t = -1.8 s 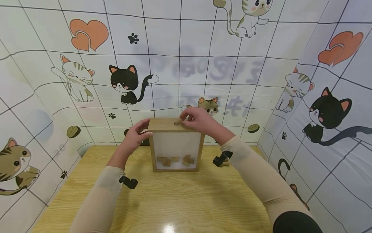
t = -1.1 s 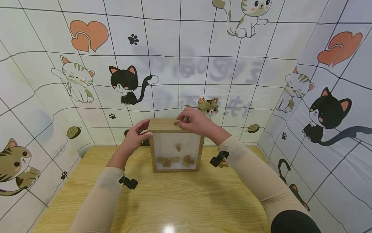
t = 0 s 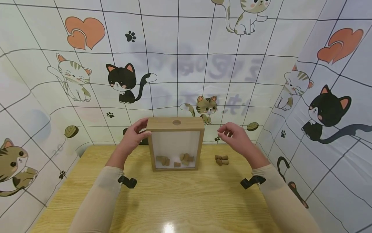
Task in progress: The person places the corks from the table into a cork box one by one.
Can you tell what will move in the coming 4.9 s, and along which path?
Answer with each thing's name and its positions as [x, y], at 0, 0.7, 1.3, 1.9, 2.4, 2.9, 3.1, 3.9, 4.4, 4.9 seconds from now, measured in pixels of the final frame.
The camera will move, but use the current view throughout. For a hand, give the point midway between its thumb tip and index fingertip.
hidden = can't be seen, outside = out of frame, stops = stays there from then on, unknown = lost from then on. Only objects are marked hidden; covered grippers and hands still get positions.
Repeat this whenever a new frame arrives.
small brown cork: [226, 162] [226, 162] [226, 162] [225, 162] [225, 160] [223, 149] [221, 145] [216, 129] [208, 120] [197, 116]
right hand: [221, 134] [229, 155] [226, 161] [226, 163] [228, 161] [225, 149] [224, 145] [219, 129] [210, 121] [200, 117]

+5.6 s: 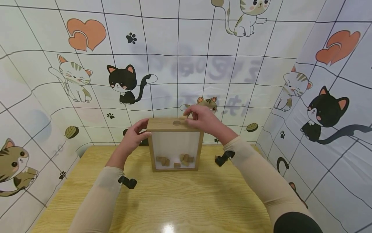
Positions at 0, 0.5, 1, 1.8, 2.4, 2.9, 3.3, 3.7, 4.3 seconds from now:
small brown cork: [183, 118] [178, 121] [177, 122] hidden hidden hidden hidden hidden hidden
right hand: [187, 118] [182, 120] [179, 123] [184, 122] [206, 124] [223, 138] [223, 151] [221, 159] [220, 164]

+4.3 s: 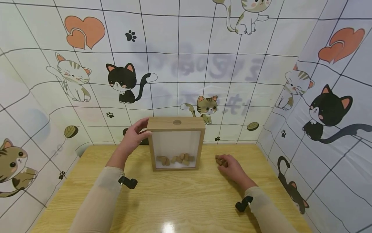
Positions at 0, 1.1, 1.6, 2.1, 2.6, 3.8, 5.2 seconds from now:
small brown cork: [221, 162] [223, 157] [221, 147] [221, 134] [215, 121] [192, 117] [177, 122]
right hand: [220, 163] [223, 158] [222, 147] [223, 134] [218, 122] [196, 118] [182, 121]

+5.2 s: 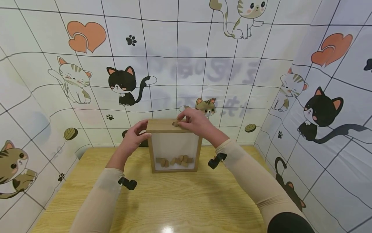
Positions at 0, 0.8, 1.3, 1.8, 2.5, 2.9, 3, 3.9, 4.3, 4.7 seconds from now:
small brown cork: [224, 159] [224, 159] [224, 159] [224, 159] [224, 159] [224, 159] [224, 159] [225, 158] [226, 153] [226, 149]
right hand: [180, 122] [198, 122] [216, 133] [224, 144] [226, 157] [225, 159] [225, 159] [225, 159] [225, 155] [225, 151]

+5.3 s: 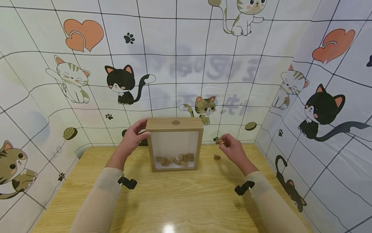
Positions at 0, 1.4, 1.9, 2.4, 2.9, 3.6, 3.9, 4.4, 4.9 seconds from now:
small brown cork: [219, 142] [203, 115] [191, 117] [181, 118] [176, 121] [175, 133] hidden hidden hidden
right hand: [222, 142] [209, 116] [196, 117] [187, 117] [182, 118] [180, 119] [182, 120] [196, 119] [215, 124]

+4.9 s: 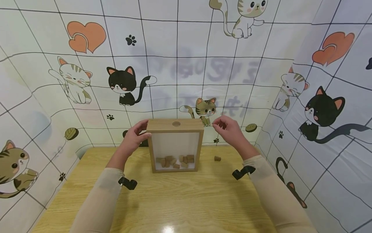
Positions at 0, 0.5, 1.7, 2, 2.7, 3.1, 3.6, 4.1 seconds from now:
small brown cork: [217, 159] [217, 159] [217, 159] [217, 157] [219, 157] [221, 154] [218, 142] [215, 124]
right hand: [215, 125] [220, 137] [219, 157] [218, 158] [219, 158] [220, 156] [217, 143] [214, 126]

